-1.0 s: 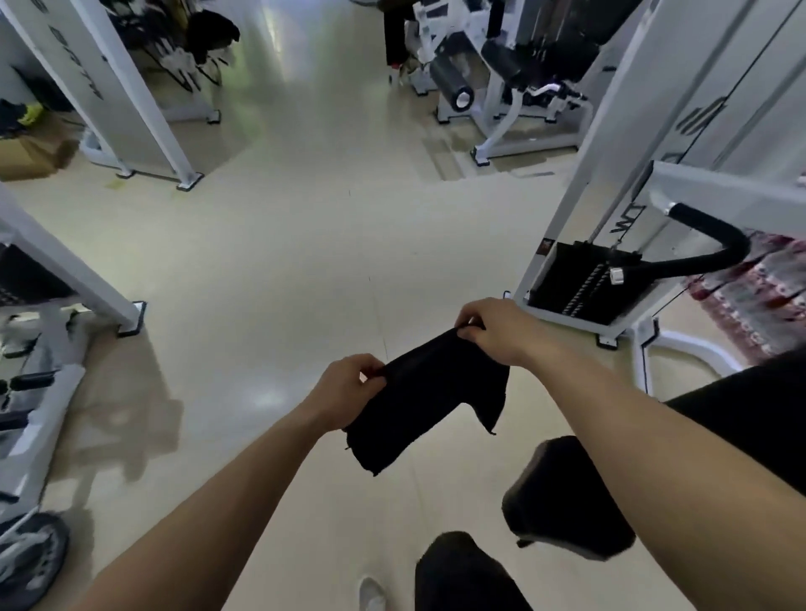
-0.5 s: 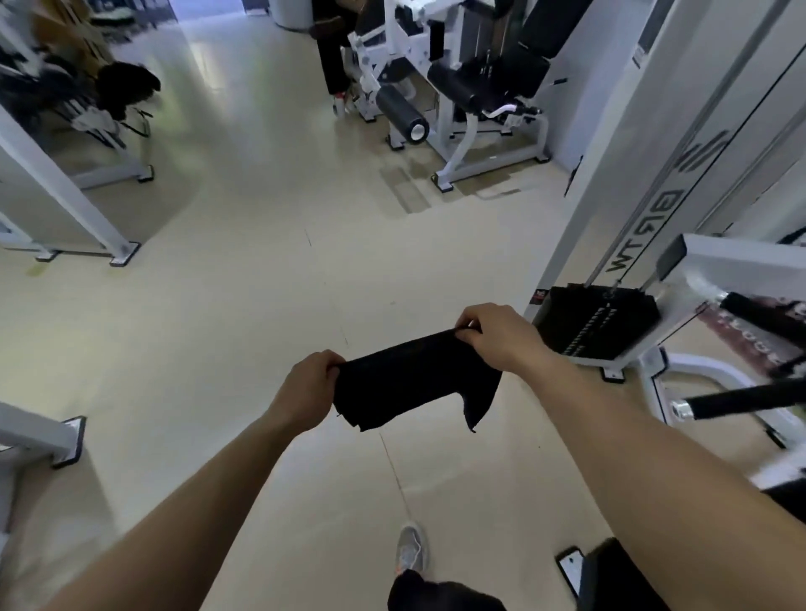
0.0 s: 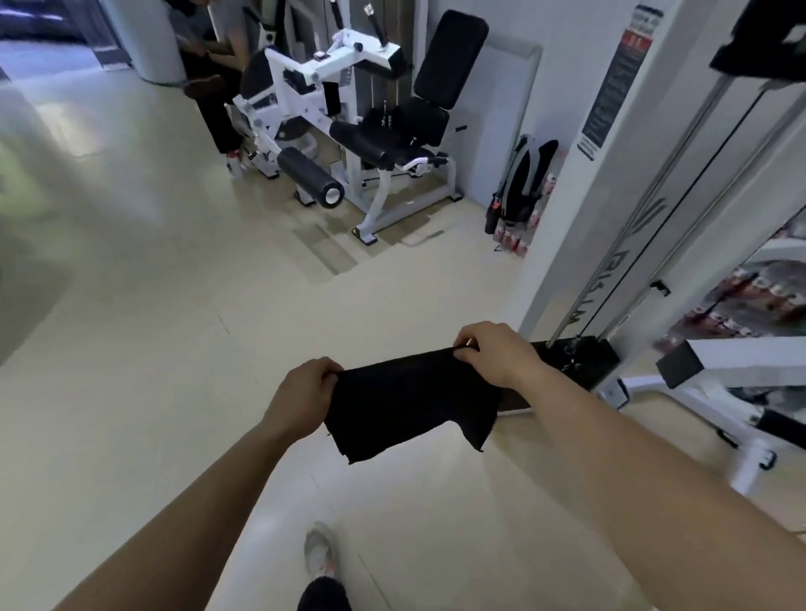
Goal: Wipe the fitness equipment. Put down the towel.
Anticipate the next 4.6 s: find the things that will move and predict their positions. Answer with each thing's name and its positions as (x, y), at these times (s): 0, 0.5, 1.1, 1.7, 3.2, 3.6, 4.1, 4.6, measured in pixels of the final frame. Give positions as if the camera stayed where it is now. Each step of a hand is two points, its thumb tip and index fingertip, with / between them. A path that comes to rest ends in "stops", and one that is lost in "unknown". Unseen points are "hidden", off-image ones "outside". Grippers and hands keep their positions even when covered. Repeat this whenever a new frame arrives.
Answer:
black towel: (411, 398) (381, 266) (436, 184) (474, 145) (709, 111) (754, 129) (775, 124) (766, 142)
left hand: (327, 375)/(344, 377) (344, 232)/(350, 241) (434, 170)/(439, 177) (478, 135)/(491, 140) (712, 103)/(713, 105) (758, 109)/(751, 113) (784, 98)/(784, 101) (745, 139)/(746, 144)
right hand: (457, 349)/(454, 350) (419, 257)/(430, 261) (439, 175)/(442, 178) (501, 144)/(501, 136) (739, 105)/(734, 107) (784, 118)/(778, 127) outside (784, 150)/(776, 153)

